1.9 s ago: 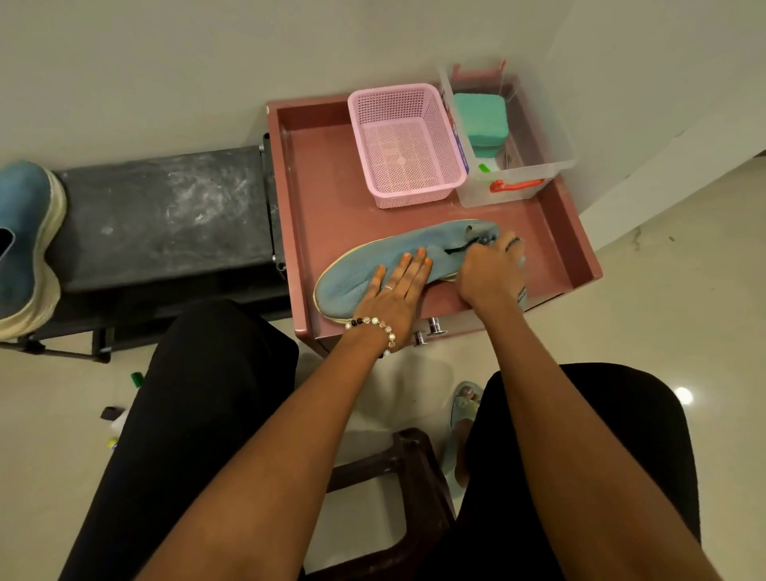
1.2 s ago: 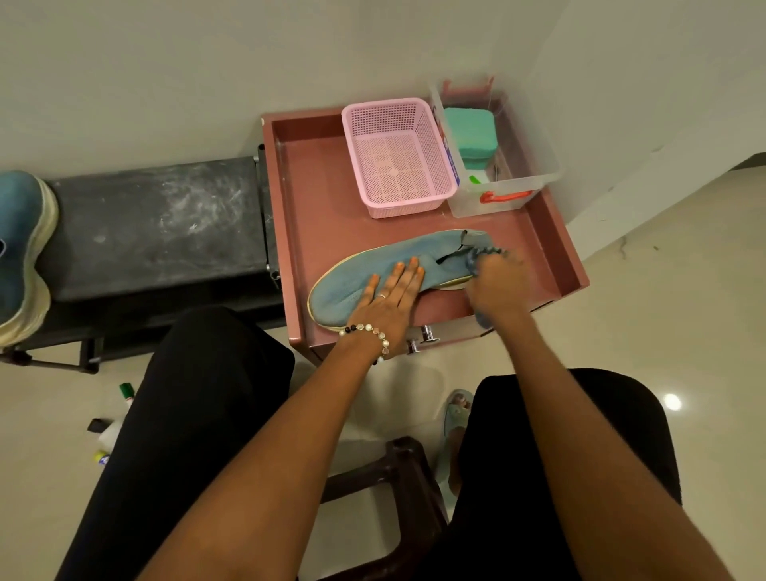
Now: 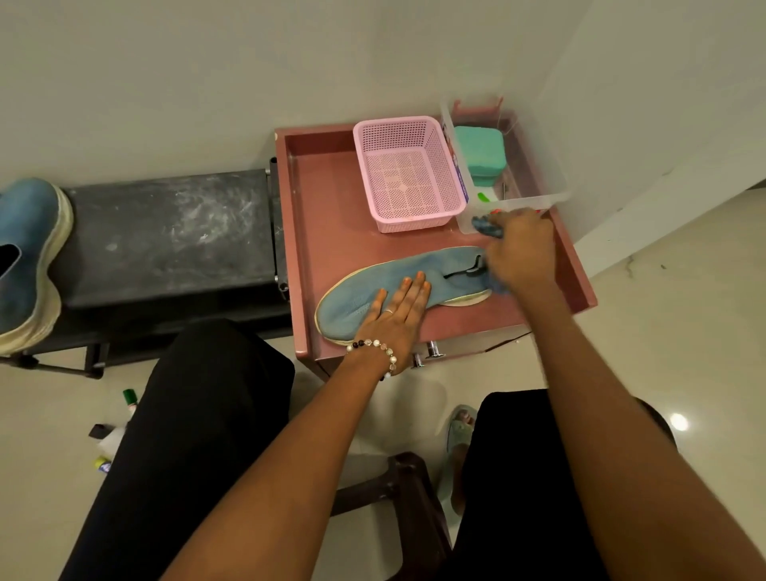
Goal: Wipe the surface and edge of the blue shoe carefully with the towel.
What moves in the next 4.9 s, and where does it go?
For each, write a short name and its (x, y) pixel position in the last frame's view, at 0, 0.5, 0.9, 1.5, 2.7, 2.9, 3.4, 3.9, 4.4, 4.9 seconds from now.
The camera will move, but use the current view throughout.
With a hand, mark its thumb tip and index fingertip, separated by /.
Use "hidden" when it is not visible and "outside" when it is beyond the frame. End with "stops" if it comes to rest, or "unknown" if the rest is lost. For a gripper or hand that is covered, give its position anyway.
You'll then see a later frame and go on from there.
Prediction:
blue slip-on shoe: (408, 287) (407, 289) (406, 289) (406, 288) (418, 296) (415, 287) (422, 287) (423, 281) (421, 269) (417, 267)
blue checkered towel: (494, 252) (467, 277) (491, 267) (481, 253) (514, 282) (496, 267) (397, 283) (505, 291) (493, 282) (483, 270)
left hand: (399, 338)/(423, 279) (399, 337)/(419, 278) (403, 334)/(419, 277) (396, 332)/(411, 280) (365, 323)/(371, 310) (362, 319)/(362, 287) (367, 314)/(353, 257) (372, 304)/(358, 246) (368, 287)/(367, 235) (368, 285)/(370, 234)
right hand: (500, 244)/(488, 230) (481, 280)/(452, 275) (446, 265)/(453, 252) (482, 227)/(468, 220) (533, 289)/(528, 245) (511, 280)/(501, 236) (413, 346)/(386, 301) (460, 335)/(483, 286) (496, 295)/(510, 267) (501, 294)/(495, 260)

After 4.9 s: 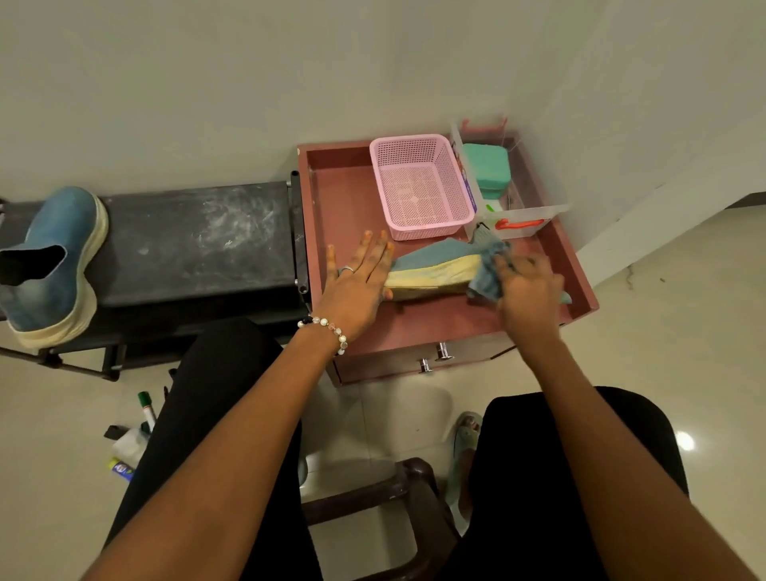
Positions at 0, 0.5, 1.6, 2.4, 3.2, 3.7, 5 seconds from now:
blue slip-on shoe: (431, 270) (434, 267) (431, 259) (426, 264) (423, 266) (429, 267) (424, 294)
blue checkered towel: (492, 273) (445, 268) (401, 262) (444, 258) (448, 260) (408, 267) (548, 312)
left hand: (386, 285)/(388, 239) (386, 287)/(387, 240) (372, 286)/(366, 238) (373, 287)/(376, 242) (364, 287)/(356, 244) (364, 291)/(360, 246) (373, 303)/(383, 265)
right hand: (508, 295)/(503, 264) (431, 305)/(441, 265) (425, 301)/(396, 275) (456, 303)/(441, 268) (454, 297)/(441, 275) (428, 302)/(399, 275) (576, 313)/(588, 285)

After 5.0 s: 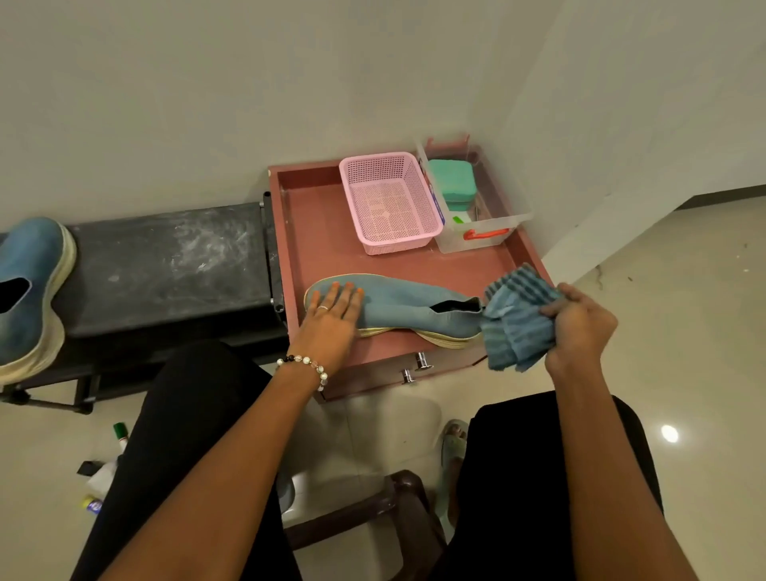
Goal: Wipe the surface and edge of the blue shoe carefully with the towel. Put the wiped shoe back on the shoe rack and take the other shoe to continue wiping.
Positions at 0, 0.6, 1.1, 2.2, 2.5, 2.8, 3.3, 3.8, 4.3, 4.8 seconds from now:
blue slip-on shoe: (397, 307) (397, 307) (395, 316) (225, 283) (146, 262) (131, 270) stops
blue slip-on shoe: (29, 297) (29, 297) (29, 297) (29, 297) (29, 297) (29, 297) (23, 297) outside (323, 255) (382, 300)
blue checkered towel: (519, 317) (464, 278) (477, 285) stops
left hand: (348, 318)/(356, 281) (354, 339)/(369, 303) (358, 328)/(365, 302) (156, 298)/(157, 266) (77, 266)/(76, 250) (68, 270)/(62, 260) outside outside (223, 284)/(227, 305) (325, 290)/(317, 301)
right hand: (540, 317)/(551, 289) (473, 284)/(473, 274) (433, 320)/(458, 322) (257, 290)/(274, 307) (155, 260)/(160, 285) (134, 260)/(140, 285) outside/(25, 286) outside (306, 306)/(306, 289) (449, 310)/(452, 305)

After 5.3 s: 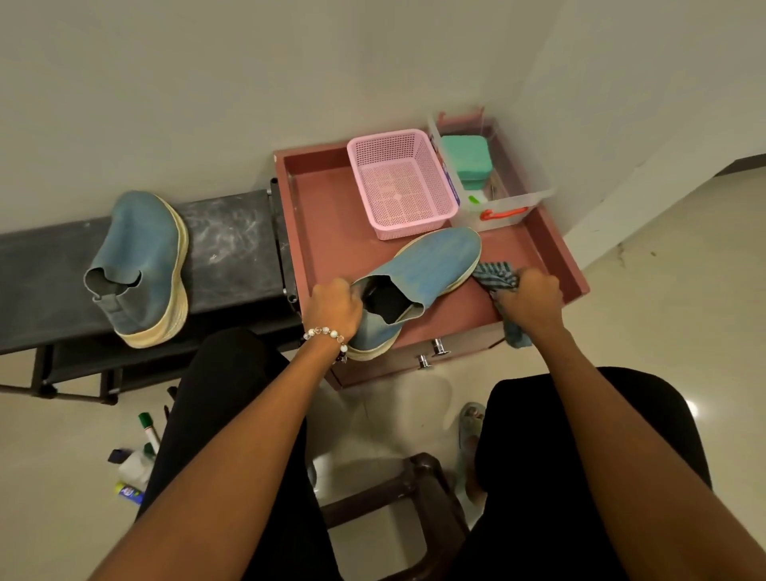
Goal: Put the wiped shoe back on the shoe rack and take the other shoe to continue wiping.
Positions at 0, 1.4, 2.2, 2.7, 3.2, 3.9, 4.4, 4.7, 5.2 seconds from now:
blue checkered towel: (505, 291) (408, 309) (395, 313) (398, 320) (386, 303) (387, 314) (424, 300) (393, 324) (399, 349)
left hand: (351, 283)/(346, 301) (347, 305)/(352, 251) (336, 320)/(346, 275) (334, 319)/(346, 275) (339, 328)/(347, 277) (338, 321)/(348, 277) (343, 332)/(348, 279) stops
right hand: (504, 288)/(520, 282) (391, 353)/(381, 303) (401, 352)/(387, 330) (373, 343)/(372, 323) (386, 316)/(388, 293) (364, 347)/(361, 334) (404, 334)/(403, 308) (411, 355)/(380, 327) (404, 344)/(380, 329)

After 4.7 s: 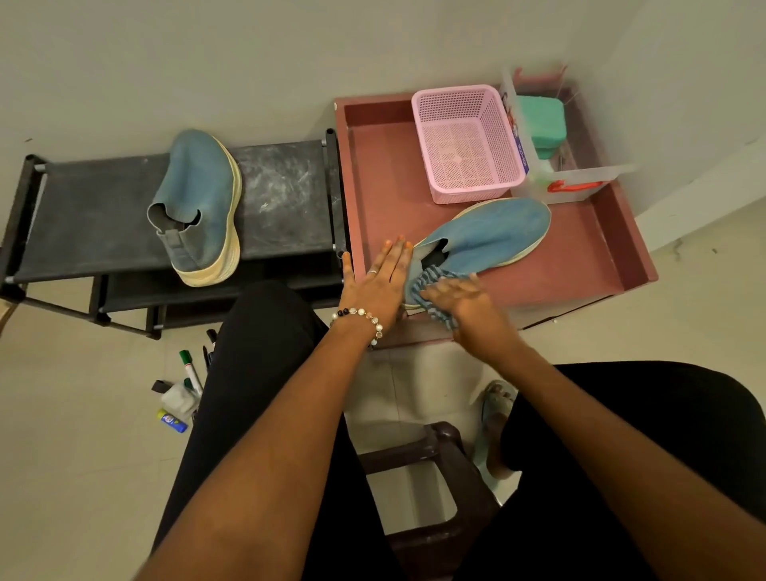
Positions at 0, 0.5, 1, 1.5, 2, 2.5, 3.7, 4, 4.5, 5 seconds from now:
blue checkered towel: (437, 292) (442, 318) (458, 267) (446, 281) (457, 267) (454, 271) (471, 262) (438, 291) (435, 287) (485, 267)
right hand: (460, 324)/(431, 292) (457, 311)/(432, 293) (425, 295)/(431, 268) (464, 313)/(439, 292) (461, 274)/(460, 257) (479, 303)/(461, 279) (462, 280)/(456, 267) (443, 324)/(423, 296) (417, 324)/(408, 286) (459, 295)/(455, 270)

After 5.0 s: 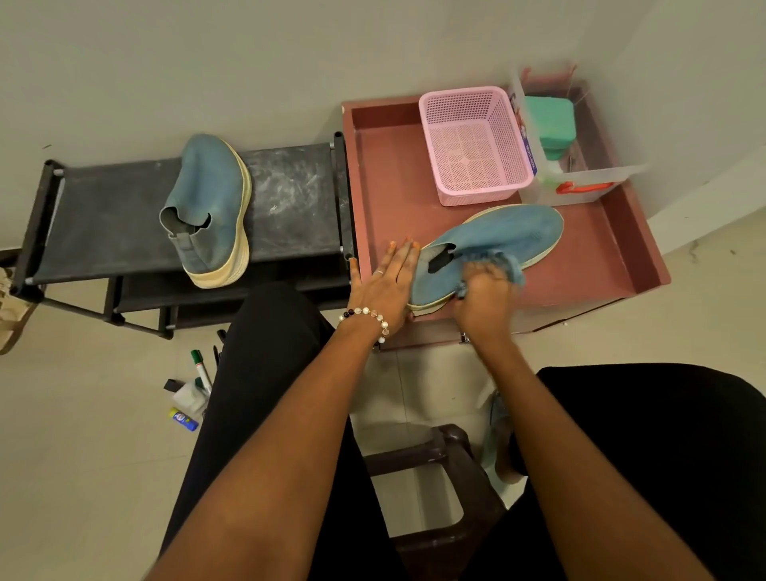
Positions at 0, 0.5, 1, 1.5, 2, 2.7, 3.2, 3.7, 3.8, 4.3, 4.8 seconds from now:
blue slip-on shoe: (476, 250) (476, 250) (476, 250) (477, 251) (478, 251) (481, 255) (492, 261) (492, 261) (492, 261) (492, 261) (488, 252)
blue checkered towel: (492, 270) (481, 267) (509, 264) (467, 281) (460, 278) (507, 287) (503, 329) (531, 305) (525, 305) (497, 326) (554, 292)
left hand: (400, 306)/(411, 241) (405, 311)/(411, 242) (407, 312)/(411, 242) (405, 309)/(412, 241) (393, 299)/(414, 239) (418, 288)/(426, 227) (480, 308)/(468, 294) (483, 307)/(470, 313) (486, 302)/(483, 321) (506, 308)/(522, 302) (450, 274)/(450, 266)
right hand: (465, 297)/(462, 272) (485, 279)/(472, 262) (509, 274)/(497, 255) (464, 301)/(448, 276) (435, 301)/(426, 283) (515, 291)/(520, 257) (512, 319)/(510, 288) (598, 264)/(565, 254) (585, 266)/(553, 254) (510, 352)/(520, 264) (569, 277)/(554, 270)

